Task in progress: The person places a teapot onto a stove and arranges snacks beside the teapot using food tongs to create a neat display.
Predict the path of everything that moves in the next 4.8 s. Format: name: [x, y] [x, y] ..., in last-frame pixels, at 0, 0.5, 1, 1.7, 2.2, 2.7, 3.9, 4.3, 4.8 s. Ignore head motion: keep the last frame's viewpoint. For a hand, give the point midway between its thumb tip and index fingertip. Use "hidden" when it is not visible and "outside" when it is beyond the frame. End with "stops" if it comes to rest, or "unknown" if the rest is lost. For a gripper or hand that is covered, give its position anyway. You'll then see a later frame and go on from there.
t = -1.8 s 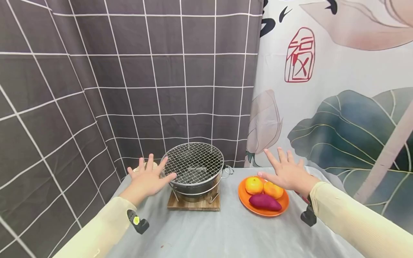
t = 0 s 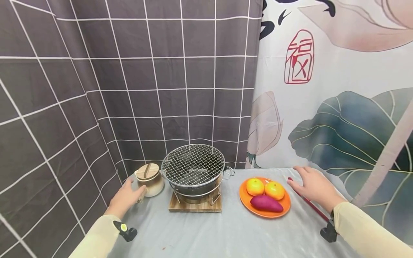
left hand: [139, 184] [140, 187] [142, 190] [143, 188] [148, 191] stops
right hand: [293, 177] [284, 184] [274, 189] [263, 190] [249, 191] [235, 194] [231, 204] stops

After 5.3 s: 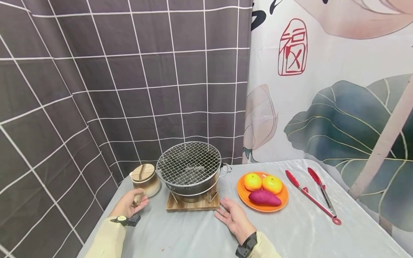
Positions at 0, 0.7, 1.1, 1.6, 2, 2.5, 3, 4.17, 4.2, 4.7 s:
ceramic teapot with wooden lid: [146, 181] [146, 181] [146, 181] [146, 181] [146, 181] [146, 181] [146, 181] [140, 174] [140, 174] [138, 169]
left hand: [145, 193] [145, 193] [145, 194] [145, 194] [145, 194] [146, 194] [146, 194] [140, 186] [140, 185] [138, 180]

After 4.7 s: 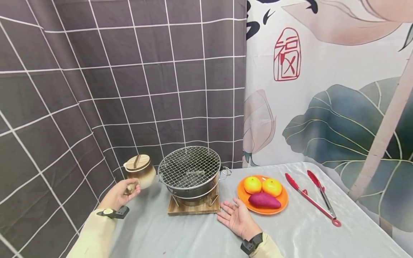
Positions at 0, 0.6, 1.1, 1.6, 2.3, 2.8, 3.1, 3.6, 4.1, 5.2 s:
ceramic teapot with wooden lid: [140, 172] [138, 166] [138, 162] [140, 158] [143, 152] [146, 150] [149, 148] [153, 146] [157, 145] [163, 147]
left hand: [140, 183] [137, 177] [136, 173] [137, 168] [140, 162] [144, 159] [146, 157] [151, 155] [154, 155] [161, 156]

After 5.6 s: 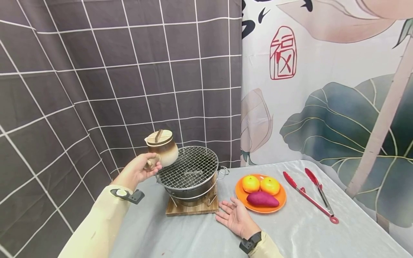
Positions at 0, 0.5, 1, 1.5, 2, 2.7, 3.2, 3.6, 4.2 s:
left hand: [160, 158] [161, 160] [162, 161] [162, 163] [162, 164] [162, 163] [161, 163] [161, 165] [151, 165]

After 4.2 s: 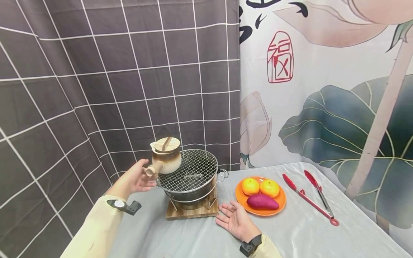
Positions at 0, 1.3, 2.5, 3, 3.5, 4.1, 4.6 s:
left hand: [151, 168] [147, 195] [161, 210] [167, 211] stops

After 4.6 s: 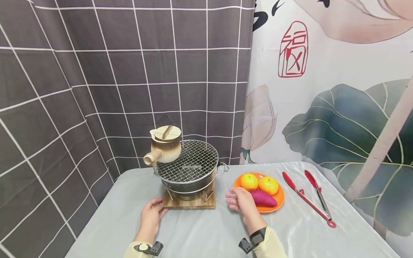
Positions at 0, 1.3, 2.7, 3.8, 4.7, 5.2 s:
red food tongs: [310, 196] [310, 196] [308, 193] [311, 192] [308, 188] [303, 189]
right hand: [234, 191] [282, 172] [313, 190] [315, 194] [313, 189] [307, 191]

